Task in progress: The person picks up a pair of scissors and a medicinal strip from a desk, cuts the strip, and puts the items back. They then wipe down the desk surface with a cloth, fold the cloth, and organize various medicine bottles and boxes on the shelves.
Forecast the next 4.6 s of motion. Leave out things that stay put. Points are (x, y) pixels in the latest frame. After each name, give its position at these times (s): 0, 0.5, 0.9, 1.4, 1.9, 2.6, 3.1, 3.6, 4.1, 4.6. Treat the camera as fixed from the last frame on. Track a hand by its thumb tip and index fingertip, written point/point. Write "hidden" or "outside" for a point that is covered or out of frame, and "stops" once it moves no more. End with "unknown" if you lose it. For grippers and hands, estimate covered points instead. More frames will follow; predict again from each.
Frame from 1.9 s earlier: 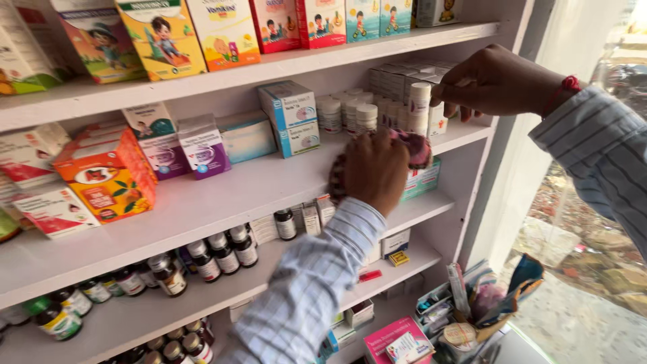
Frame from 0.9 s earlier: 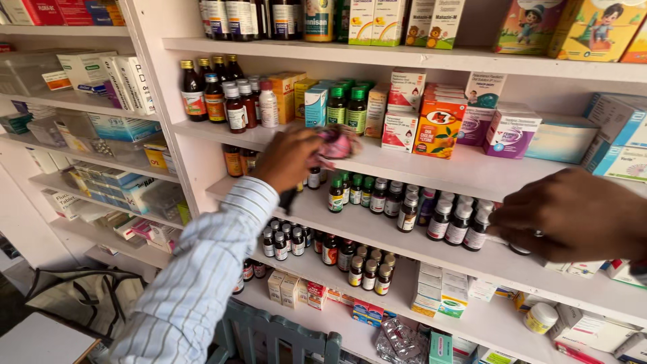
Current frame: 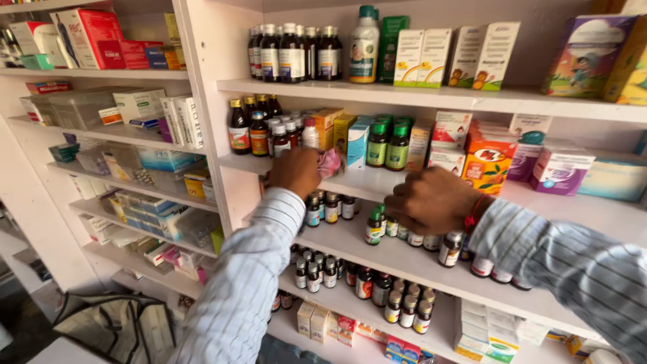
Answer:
pink patterned cloth: (326, 164) (342, 60) (379, 77) (382, 75) (402, 75) (474, 72) (529, 40) (513, 119) (575, 120) (500, 74)
left hand: (312, 171)/(310, 169) (341, 71)/(336, 63) (378, 82)/(387, 70) (374, 65)/(373, 53) (385, 83)/(383, 78) (452, 80)/(460, 66) (519, 24)/(512, 26) (534, 106)/(538, 101) (588, 105)/(565, 78) (492, 46)/(533, 35)
right hand: (395, 217)/(399, 208) (437, 77)/(428, 67) (447, 62)/(426, 58) (437, 30)/(426, 23) (443, 6)/(435, 23) outside outside outside outside outside

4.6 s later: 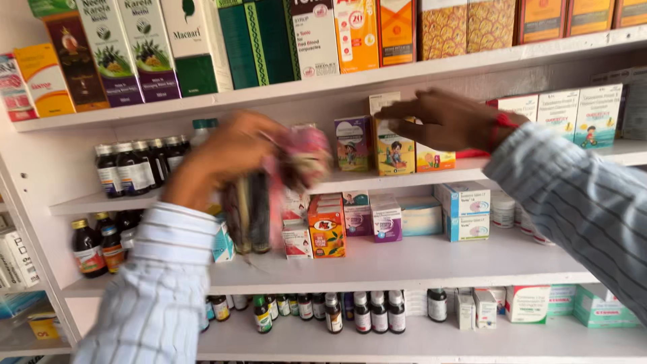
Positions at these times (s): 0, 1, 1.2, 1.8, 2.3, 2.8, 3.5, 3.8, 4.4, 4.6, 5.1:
pink patterned cloth: (288, 172) (320, 150) (349, 181) (368, 158) (362, 155) (344, 180) (346, 160) (364, 149) (355, 173) (347, 189) (322, 141)
purple cartoon medicine box: (353, 145) (397, 126) (494, 126) (462, 248) (466, 248) (468, 255) (466, 259) (466, 259) (464, 258) (461, 257) (457, 266)
left hand: (272, 154)/(300, 141) (308, 148)/(312, 130) (347, 131)/(350, 129) (351, 120)/(355, 116) (356, 139)/(355, 138) (343, 165)/(354, 165) (345, 135)/(349, 133) (354, 130)/(355, 128) (354, 161)/(352, 161) (358, 167)/(355, 166) (311, 152)/(320, 137)
right hand: (392, 128)/(379, 115) (433, 138)/(419, 91) (517, 166)/(517, 91) (453, 234)/(401, 162) (456, 232)/(398, 164) (453, 237)/(395, 166) (448, 235)/(394, 166) (452, 236)/(398, 164) (450, 236)/(397, 168) (446, 236)/(396, 168) (439, 238)/(392, 168)

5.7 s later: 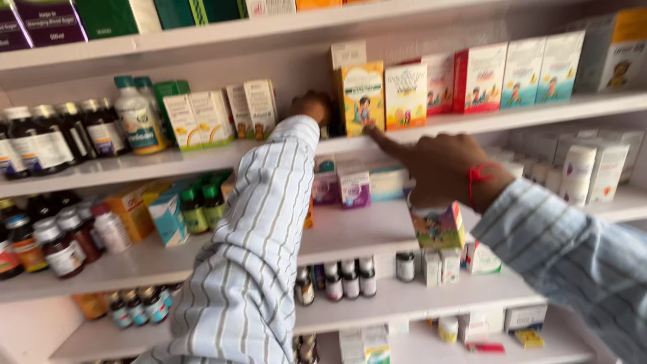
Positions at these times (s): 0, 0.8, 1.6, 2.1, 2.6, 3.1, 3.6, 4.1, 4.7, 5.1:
pink patterned cloth: (330, 119) (214, 334) (242, 338) (258, 309) (337, 207) (338, 223) (240, 151) (64, 172) (123, 151) (108, 148)
purple cartoon medicine box: (437, 224) (309, 107) (324, 109) (317, 106) stops
left hand: (330, 103)/(326, 106) (189, 310)/(226, 296) (218, 324)/(253, 312) (245, 243)/(250, 226) (328, 154)/(304, 139) (330, 169)/(290, 126) (245, 141)/(244, 129) (70, 152)/(74, 170) (125, 159)/(121, 158) (114, 145)/(108, 140)
right hand: (422, 202)/(371, 125) (310, 78)/(279, 58) (328, 83)/(300, 69) (404, 66)/(413, 29) (385, 129)/(432, 63) (380, 128)/(426, 63) (311, 131)/(293, 91) (345, 231)/(316, 219) (206, 254)/(172, 251) (191, 152)/(171, 146)

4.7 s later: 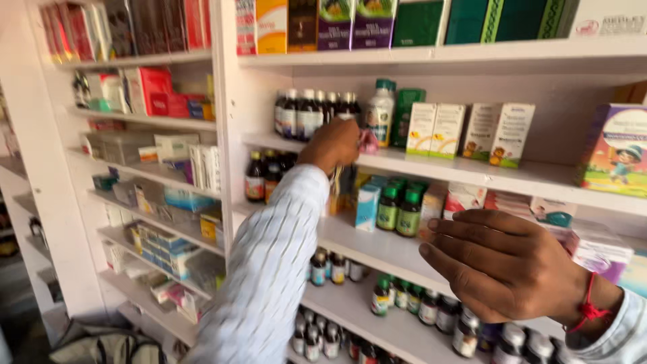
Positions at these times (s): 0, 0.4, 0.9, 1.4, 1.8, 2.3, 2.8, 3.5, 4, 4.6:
pink patterned cloth: (364, 144) (355, 138) (320, 142) (273, 149) (264, 144) (245, 120) (277, 125) (336, 134) (403, 137) (388, 130)
left hand: (364, 150)/(359, 148) (359, 137)/(355, 131) (313, 149)/(316, 131) (279, 135)/(274, 127) (270, 131)/(268, 135) (229, 107)/(244, 100) (280, 136)/(277, 117) (323, 132)/(327, 122) (301, 134)/(281, 106) (299, 135)/(285, 125)
right hand: (461, 263)/(436, 247) (467, 164)/(451, 153) (410, 155)/(395, 141) (317, 150)/(317, 128) (317, 152)/(318, 140) (323, 147)/(323, 138) (328, 142)/(330, 140) (317, 171)/(310, 107) (403, 163)/(385, 149) (367, 150)/(349, 109)

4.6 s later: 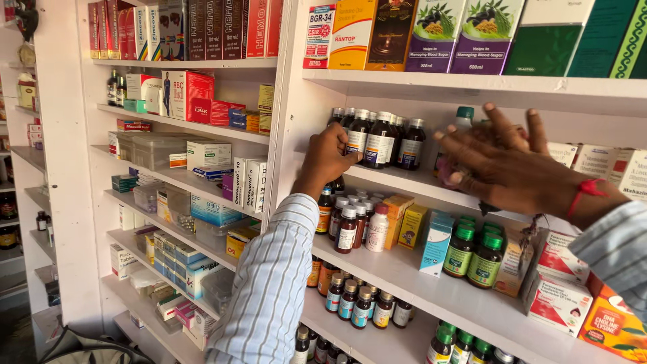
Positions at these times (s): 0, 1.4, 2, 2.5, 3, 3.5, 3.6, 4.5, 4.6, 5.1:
pink patterned cloth: (475, 162) (500, 169) (500, 169) (500, 169) (500, 169) (500, 169) (500, 169) (467, 173) (497, 135) (523, 226)
left hand: (359, 156)/(344, 143) (335, 144)/(312, 125) (335, 151)/(325, 125) (337, 148)/(331, 139) (376, 161)/(343, 130) (374, 158)/(340, 128) (371, 158)/(338, 128) (352, 142)/(352, 129) (345, 146)/(345, 136) (394, 126)/(398, 113)
right hand: (455, 183)/(439, 134) (401, 164)/(407, 149) (398, 166)/(401, 155) (396, 166)/(407, 149) (394, 167)/(387, 167) (394, 166)/(391, 163) (395, 160)/(391, 156) (475, 179)/(460, 161) (498, 174)/(483, 152) outside

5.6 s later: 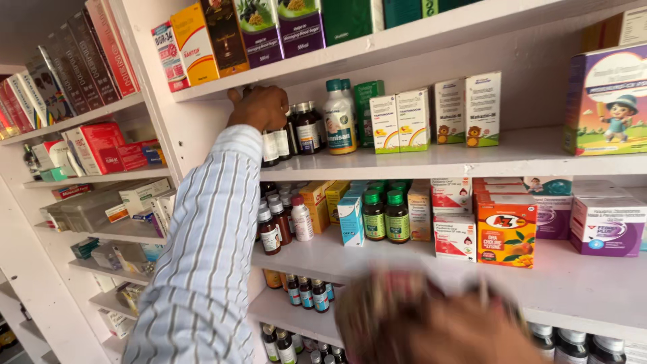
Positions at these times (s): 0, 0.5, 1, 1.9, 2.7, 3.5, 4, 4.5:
pink patterned cloth: (399, 308) (434, 136) (382, 159) (379, 158) (380, 155) (380, 156) (373, 158) (370, 158)
left hand: (275, 123)/(285, 111) (292, 116)/(275, 99) (280, 122)/(272, 109) (280, 110)/(281, 103) (285, 116)/(292, 103) (283, 109)/(291, 94) (292, 104)/(299, 99) (307, 141)/(305, 132)
right hand: (397, 335)/(372, 334) (355, 171)/(364, 155) (368, 168)/(361, 146) (370, 167)/(364, 142) (371, 170)/(367, 150) (370, 171)/(366, 148) (367, 170)/(364, 148) (367, 171)/(361, 147)

